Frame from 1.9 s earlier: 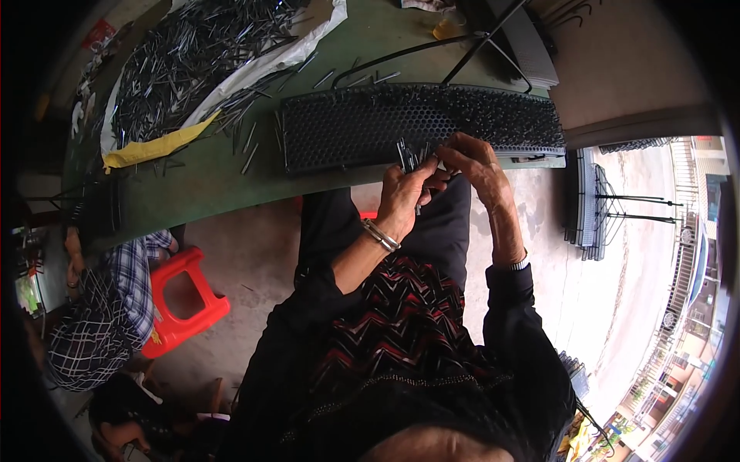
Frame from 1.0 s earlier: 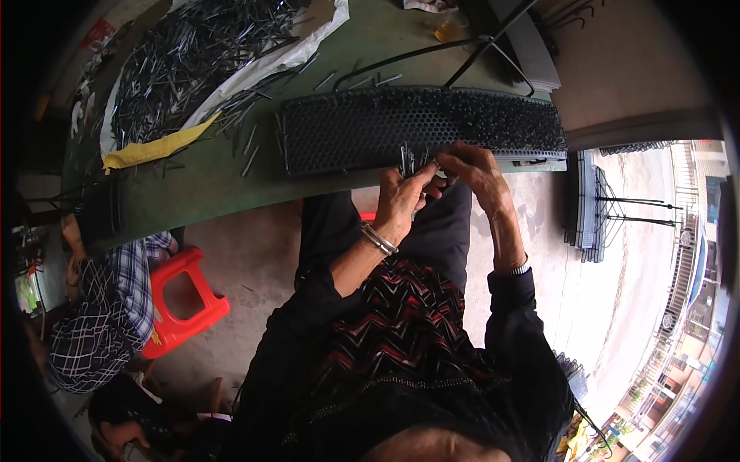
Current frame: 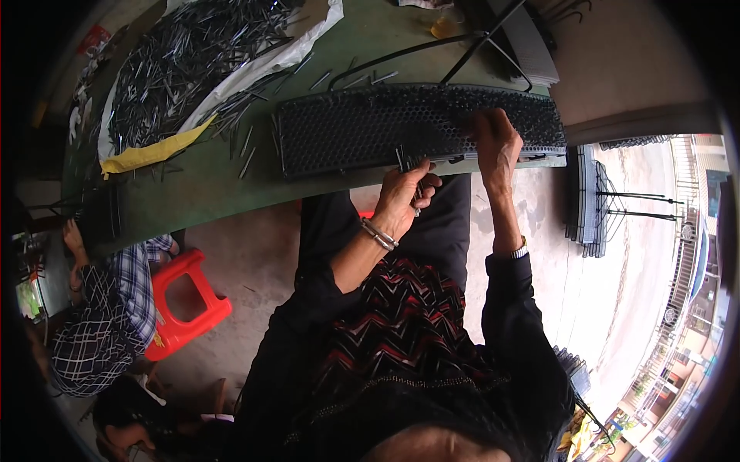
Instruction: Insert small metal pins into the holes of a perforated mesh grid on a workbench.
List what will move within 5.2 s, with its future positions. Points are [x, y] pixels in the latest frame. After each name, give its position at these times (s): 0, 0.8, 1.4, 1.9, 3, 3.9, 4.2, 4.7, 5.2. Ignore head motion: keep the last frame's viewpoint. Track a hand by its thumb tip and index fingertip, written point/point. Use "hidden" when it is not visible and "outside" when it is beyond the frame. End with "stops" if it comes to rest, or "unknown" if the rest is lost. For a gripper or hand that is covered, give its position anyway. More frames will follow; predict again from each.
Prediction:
bundle of small metal pins: [408, 169] [414, 188] [412, 187] [407, 173] [401, 166] [409, 171] [403, 164] [407, 176] [408, 172]
right hand: [480, 115]/[477, 116] [462, 101]/[461, 98] [454, 99]/[456, 98] [451, 103]/[452, 96] [436, 194]/[424, 179] [451, 162]/[446, 165] [474, 136]/[473, 135] [474, 114]/[474, 112] [466, 112]/[466, 110]

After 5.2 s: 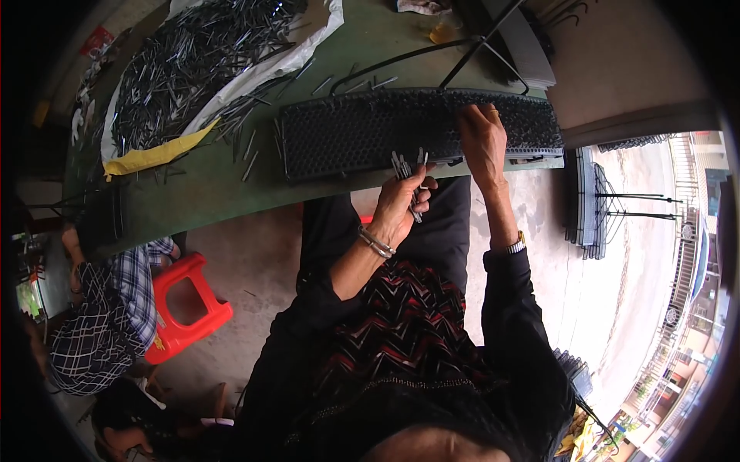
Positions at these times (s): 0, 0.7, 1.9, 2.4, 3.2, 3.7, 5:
bundle of small metal pins: [408, 176] [408, 175] [412, 185] [413, 178] [419, 182] [405, 184] [260, 177]
left hand: [423, 165]/[433, 170] [430, 167]/[436, 171] [426, 167]/[436, 171] [432, 170]/[442, 178] [443, 179]/[447, 185] [419, 170]/[426, 175] [269, 167]/[274, 172]
right hand: [464, 115]/[464, 114] [445, 157]/[442, 153] [479, 129]/[478, 126] [468, 131]/[470, 121] [467, 169]/[465, 170] [486, 141]/[487, 139] [424, 148]/[398, 162]

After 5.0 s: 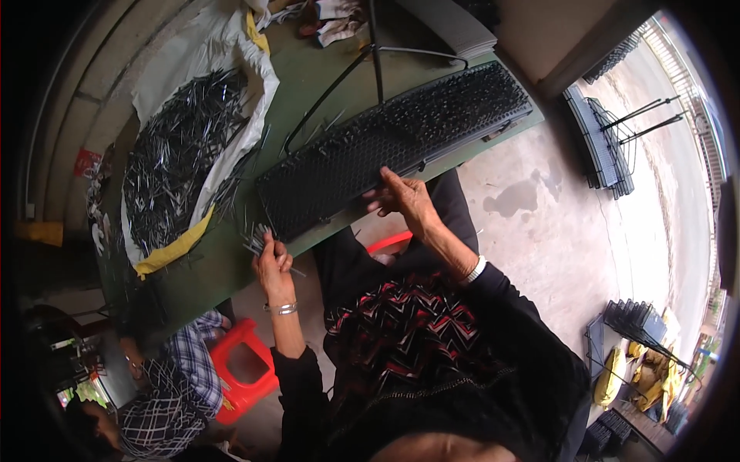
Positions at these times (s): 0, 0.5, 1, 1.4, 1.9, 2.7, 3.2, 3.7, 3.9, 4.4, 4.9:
bundle of small metal pins: [261, 244] [276, 235] [318, 192] [352, 192] [397, 194] [397, 194] [403, 193] [400, 195] [403, 191] [402, 191] [397, 192]
black perforated mesh rack with hanger frame: [391, 143] [397, 137] [403, 133] stops
left hand: [265, 233]/[271, 235] [281, 222]/[286, 228] [318, 171]/[333, 165] [352, 173]/[365, 172] [406, 191]/[411, 208] [409, 192]/[414, 203] [419, 189]/[425, 198] [415, 188]/[423, 192] stops
right hand: [387, 167]/[373, 188] [403, 161]/[391, 178] [397, 187]/[383, 201] [408, 194]/[400, 197] [431, 185]/[427, 189] [475, 127]/[479, 126] [461, 130]/[464, 125] [472, 133]/[472, 131] [471, 120]/[472, 116] [461, 122]/[461, 117] [425, 177]/[427, 181]

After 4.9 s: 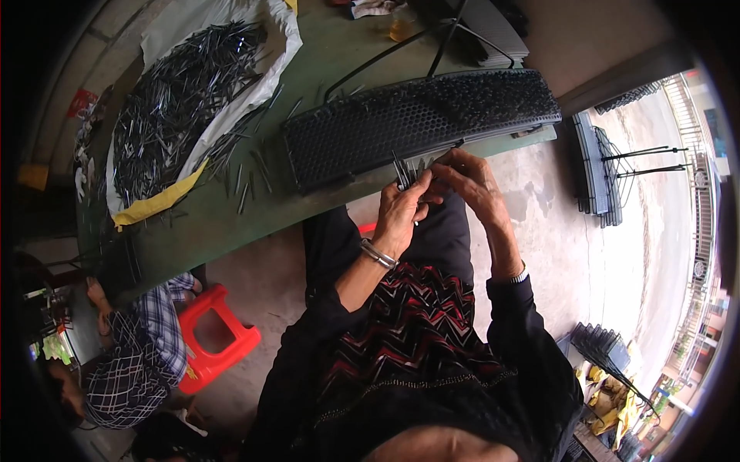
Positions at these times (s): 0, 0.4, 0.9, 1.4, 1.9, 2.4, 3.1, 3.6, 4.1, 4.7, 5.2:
bundle of small metal pins: [408, 177] [403, 173] [395, 163] [393, 158] [394, 169] [391, 169] [398, 170] [397, 169] [396, 169] [395, 171] [391, 166]
left hand: [430, 172]/[434, 178] [425, 169]/[431, 177] [414, 154]/[420, 173] [409, 157]/[417, 168] [409, 161]/[420, 169] [407, 158]/[419, 164] [418, 166]/[426, 168] [416, 168]/[424, 167] [416, 164]/[423, 167] [415, 166]/[427, 177] [409, 156]/[422, 168]
right hand: [440, 168]/[440, 172] [436, 161]/[437, 164] [432, 142]/[431, 147] [456, 99]/[453, 100] [439, 95]/[442, 93] [429, 129]/[427, 123] [428, 156]/[425, 154] [423, 155]/[424, 156] [426, 159]/[427, 162] [430, 156]/[433, 159] [470, 120]/[471, 120]

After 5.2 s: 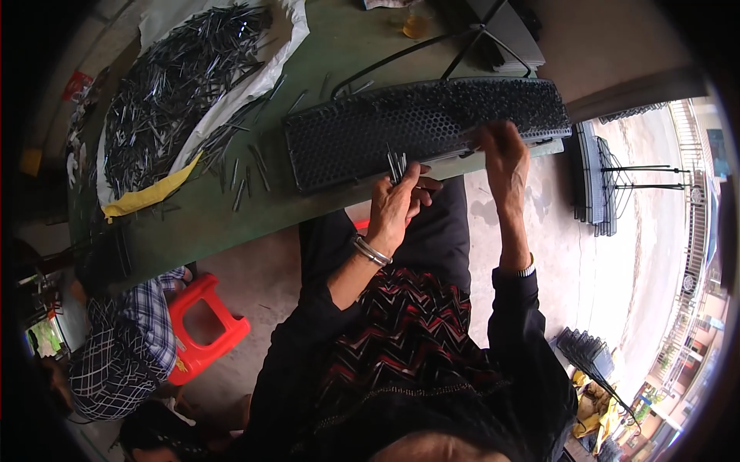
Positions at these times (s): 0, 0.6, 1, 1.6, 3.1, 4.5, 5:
bundle of small metal pins: [398, 170] [410, 179] [406, 174] [406, 172] [413, 177] [424, 176] [427, 182]
left hand: [418, 162]/[429, 175] [419, 163]/[433, 170] [418, 164]/[428, 169] [417, 166]/[427, 176] [428, 169]/[442, 177] [439, 175]/[452, 182] [444, 183]/[456, 192]
right hand: [485, 130]/[485, 130] [481, 108]/[483, 104] [480, 106]/[481, 105] [462, 112]/[463, 101] [490, 121]/[490, 119] [475, 125]/[475, 117] [479, 152]/[478, 153]

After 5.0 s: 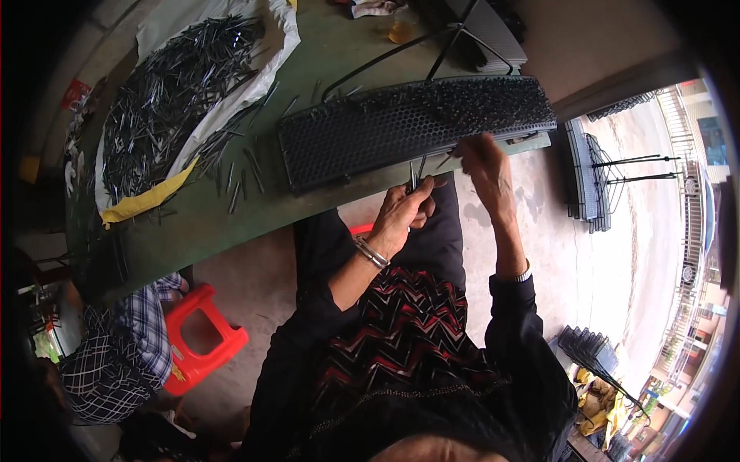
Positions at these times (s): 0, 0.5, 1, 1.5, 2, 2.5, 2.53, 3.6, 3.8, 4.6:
bundle of small metal pins: [415, 178] [424, 177] [423, 189] [409, 178] [414, 184] [401, 182] [399, 179] [403, 170] stops
left hand: [431, 177]/[444, 187] [437, 176]/[449, 193] [443, 191]/[447, 203] [429, 170]/[441, 174] [441, 187]/[436, 197] [417, 162]/[427, 170] stops
right hand: [464, 147]/[464, 148] [467, 128]/[470, 123] [478, 150]/[476, 146] [472, 132]/[470, 124] [443, 177]/[437, 177] [463, 105]/[463, 102] [461, 105]/[461, 102] [442, 110]/[440, 100] [432, 137]/[431, 132] [464, 111]/[461, 105]

